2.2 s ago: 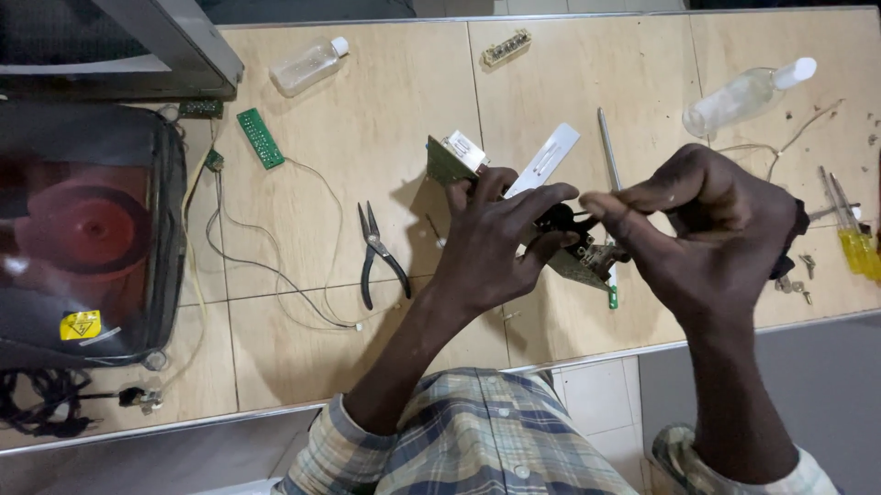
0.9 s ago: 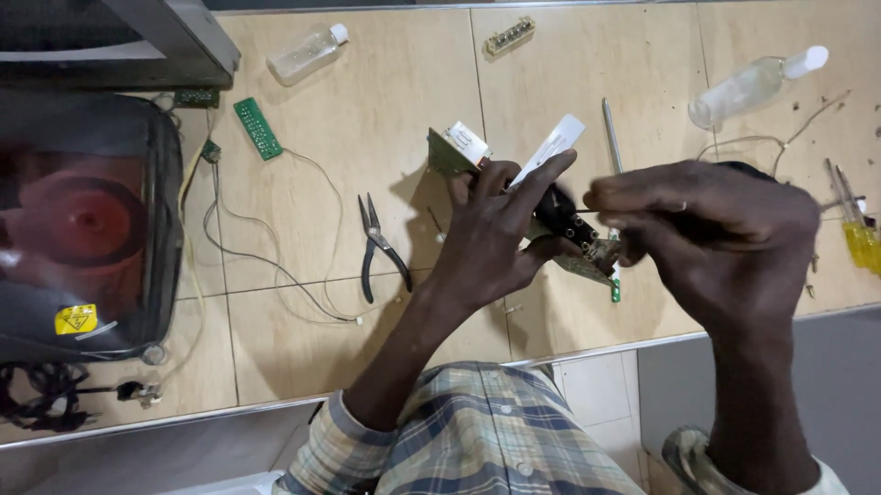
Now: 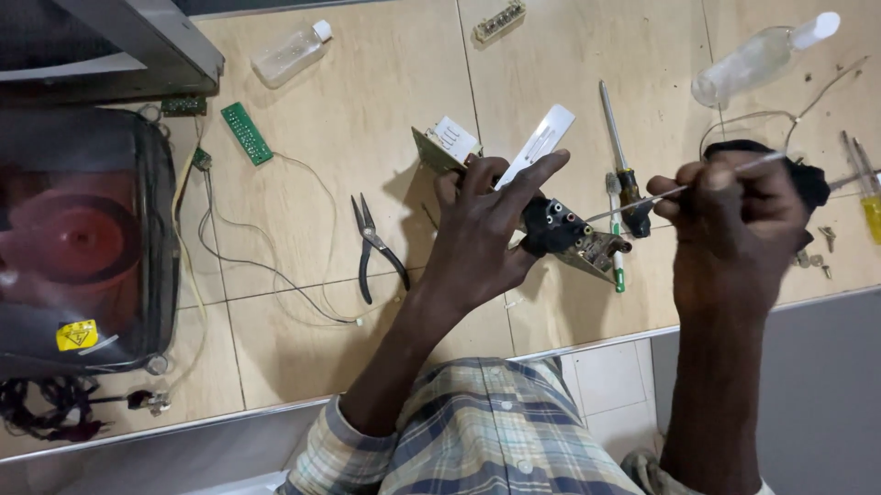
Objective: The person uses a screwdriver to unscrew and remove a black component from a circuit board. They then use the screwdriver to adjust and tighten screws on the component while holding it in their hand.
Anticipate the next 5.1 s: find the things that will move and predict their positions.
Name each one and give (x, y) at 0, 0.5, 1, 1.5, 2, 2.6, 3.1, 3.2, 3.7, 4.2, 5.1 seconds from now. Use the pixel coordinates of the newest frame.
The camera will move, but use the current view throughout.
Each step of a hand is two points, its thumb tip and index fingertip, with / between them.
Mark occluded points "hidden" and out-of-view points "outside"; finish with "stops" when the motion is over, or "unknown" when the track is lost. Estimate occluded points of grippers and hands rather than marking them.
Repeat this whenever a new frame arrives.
thin metal screwdriver rod: (683, 188) (702, 235) (709, 241) (686, 229) (654, 221) (671, 216) (668, 205) (665, 202) (648, 206) (637, 209) (662, 191)
small black cloth scrap: (544, 231) (553, 226) (553, 223) (559, 218) (557, 226) (568, 207) (566, 202) (570, 205) (568, 210) (565, 217) (568, 217)
left hand: (530, 244)/(557, 156) (542, 242)/(569, 192) (548, 235)/(570, 197) (578, 233)/(571, 195) (544, 236)/(568, 198) (564, 206)/(579, 194) (570, 212)/(568, 197) (582, 228)/(576, 198) (558, 236)/(569, 201) (555, 238)/(574, 200) (565, 242)/(571, 199)
right hand: (710, 168)/(710, 174) (681, 217)/(677, 222) (691, 220)/(699, 221) (663, 210)/(670, 214) (580, 228)/(609, 222) (665, 191)/(671, 193) (634, 192)/(637, 191) (630, 192)/(637, 193) (601, 201)/(636, 208) (585, 204)/(626, 211) (601, 180)/(633, 205)

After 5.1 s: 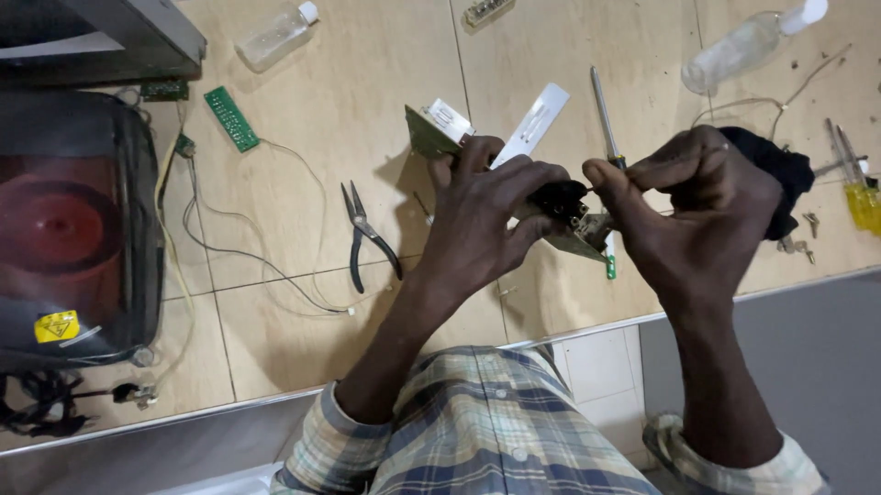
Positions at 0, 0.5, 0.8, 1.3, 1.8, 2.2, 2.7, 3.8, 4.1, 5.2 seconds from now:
thin metal screwdriver rod: (654, 168) (632, 185) (687, 162) (696, 180) (705, 201) (693, 203) (688, 200) (662, 205) (648, 215) (727, 168)
left hand: (557, 224)/(563, 180) (537, 227)/(563, 181) (566, 224)/(563, 180) (567, 226)/(565, 187) (565, 221)/(564, 188) (564, 222)/(563, 185) (560, 225)/(562, 181) (550, 221)/(561, 183) stops
right hand: (593, 158)/(625, 183) (569, 186)/(605, 182) (618, 153)/(637, 172) (619, 175)/(660, 195) (624, 182)/(665, 195) (613, 183)/(652, 197) (615, 182)/(634, 194) (592, 201)/(602, 193) (581, 210)/(602, 205) (693, 160)/(695, 193)

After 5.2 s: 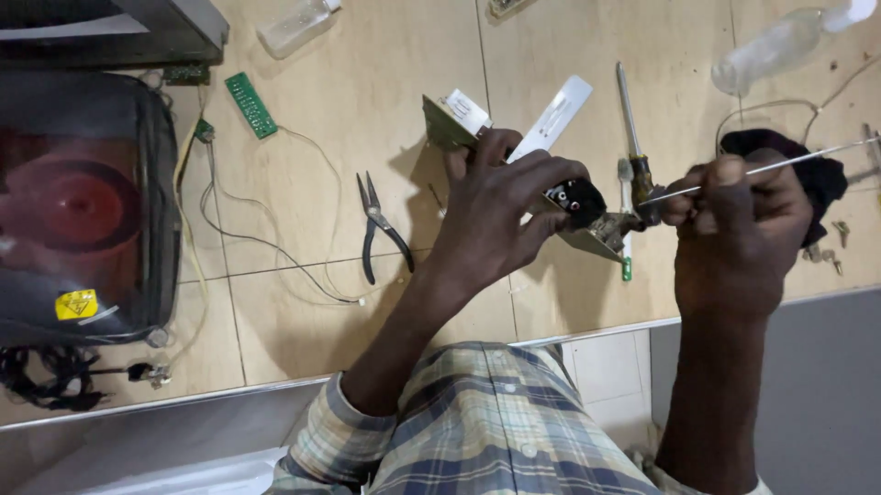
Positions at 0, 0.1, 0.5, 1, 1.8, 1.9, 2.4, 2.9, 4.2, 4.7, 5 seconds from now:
thin metal screwdriver rod: (760, 169) (770, 183) (767, 228) (737, 214) (744, 231) (738, 230) (727, 243) (712, 229) (670, 220) (670, 226) (697, 215)
small black cloth scrap: (585, 202) (592, 201) (595, 200) (609, 218) (603, 221) (604, 220) (605, 214) (595, 211) (585, 214) stops
left hand: (566, 222)/(580, 177) (577, 219)/(585, 175) (577, 215)/(586, 172) (593, 226)/(590, 179) (578, 207)/(583, 182) (583, 204)/(585, 181) (574, 207)/(585, 180) (586, 218)/(584, 179) (584, 229)/(580, 181) (581, 226)/(580, 183) (597, 259)/(584, 180)
right hand: (723, 160)/(723, 194) (741, 171)/(742, 216) (682, 198)/(712, 202) (641, 219)/(663, 217) (661, 216)/(683, 224) (658, 215)/(676, 228) (652, 211)/(661, 218) (638, 201)/(642, 214) (588, 197)/(630, 218) (618, 218)/(631, 213) (612, 210)/(664, 218)

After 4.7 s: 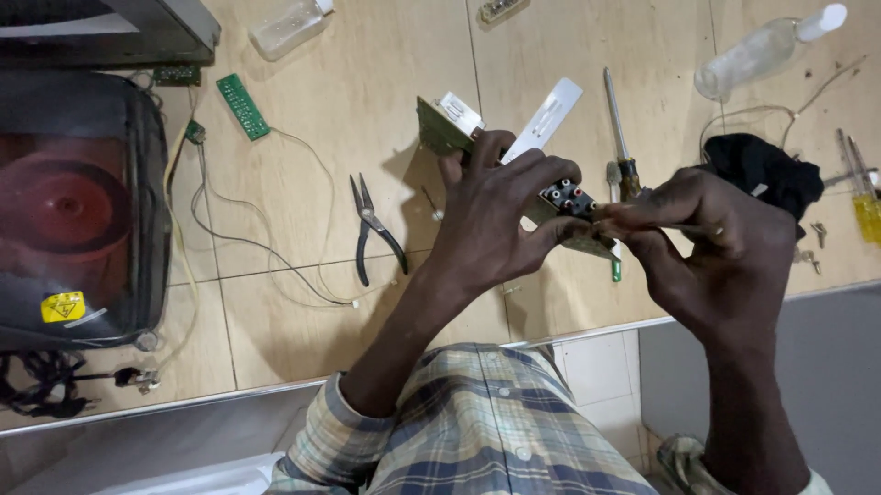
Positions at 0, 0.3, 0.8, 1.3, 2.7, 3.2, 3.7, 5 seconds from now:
thin metal screwdriver rod: (661, 224) (686, 213) (663, 207) (663, 214) (654, 266) (748, 244) (701, 206) (686, 197)
small black cloth scrap: (582, 212) (582, 218) (565, 223) (550, 232) (580, 222) (598, 222) (589, 209) (580, 209)
left hand: (575, 225)/(573, 183) (590, 257)/(577, 181) (545, 237)/(571, 177) (528, 234)/(568, 183) (551, 236)/(569, 180) stops
right hand: (611, 216)/(623, 211) (604, 209)/(654, 217) (597, 201)/(634, 210) (599, 223)/(617, 207) (588, 233)/(615, 234) (631, 220)/(672, 221) (605, 203)/(643, 198) (588, 200)/(631, 217)

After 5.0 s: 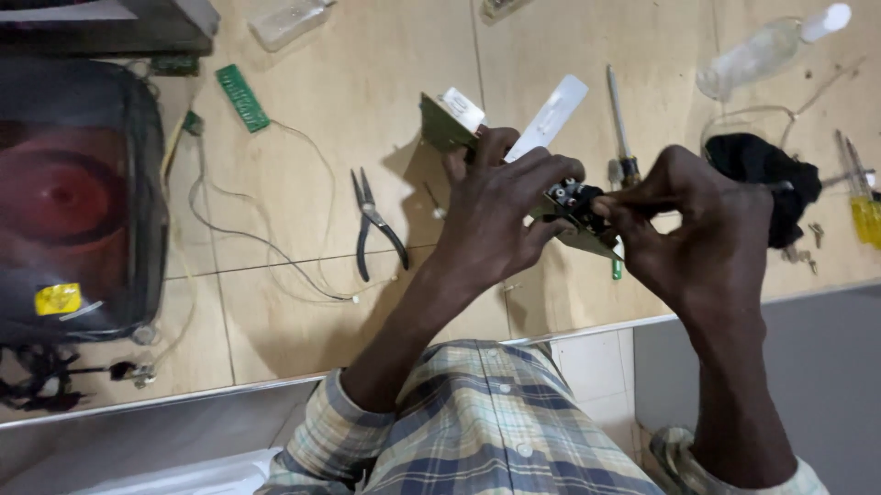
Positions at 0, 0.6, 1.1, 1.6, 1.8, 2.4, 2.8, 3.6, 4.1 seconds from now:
thin metal screwdriver rod: (695, 195) (689, 198) (693, 221) (699, 214) (699, 213) (682, 220) (680, 214) (678, 209) (664, 211)
small black cloth scrap: (588, 206) (585, 196) (585, 211) (584, 213) (588, 212) (600, 201) (604, 214) (599, 206) (594, 199)
left hand: (562, 229)/(575, 177) (582, 238)/(580, 167) (583, 212)/(608, 195) (603, 213)/(607, 212) (603, 247)/(612, 195) (575, 232)/(604, 165) (573, 235)/(604, 166) (582, 241)/(603, 159) (558, 227)/(601, 158)
right hand: (595, 198)/(639, 215) (591, 194)/(612, 211) (609, 203)/(610, 206) (666, 231)/(708, 204) (651, 232)/(726, 215) (659, 211)/(673, 201) (648, 208)/(708, 218) (652, 209)/(686, 200) (627, 191)/(682, 224)

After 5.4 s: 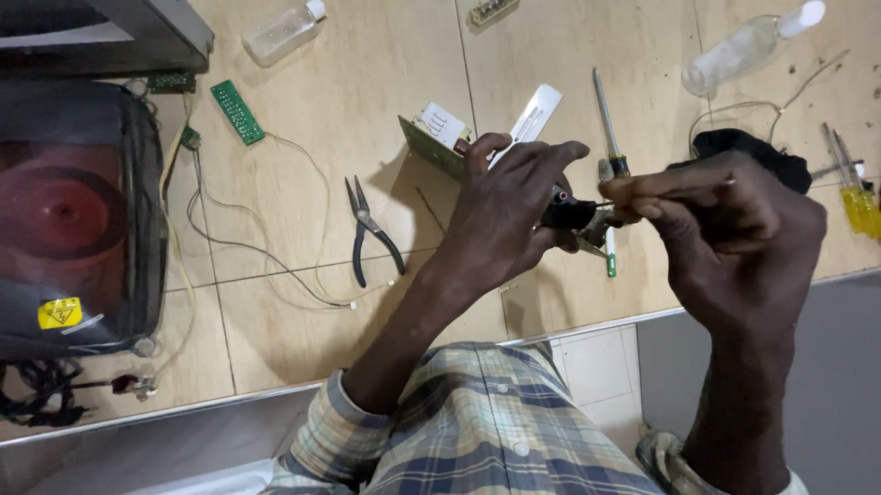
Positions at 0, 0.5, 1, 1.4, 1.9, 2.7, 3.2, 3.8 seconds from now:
thin metal screwdriver rod: (666, 193) (682, 188) (682, 203) (748, 212) hidden hidden hidden hidden
small black cloth scrap: (569, 214) (592, 211) (566, 200) (568, 207) (641, 216) (597, 227) (599, 224) (629, 245)
left hand: (575, 239)/(584, 158) (565, 236)/(596, 172) (581, 245)/(588, 167) (582, 243)/(589, 189) (577, 244)/(586, 175) (581, 239)/(591, 174) (580, 238)/(587, 166) (581, 234)/(583, 172)
right hand: (639, 187)/(639, 185) (628, 174)/(670, 199) (704, 192)/(698, 202) (741, 213)/(720, 218) (667, 229)/(676, 224) (611, 238)/(605, 235) (603, 242)/(600, 219) (624, 257)/(640, 253)

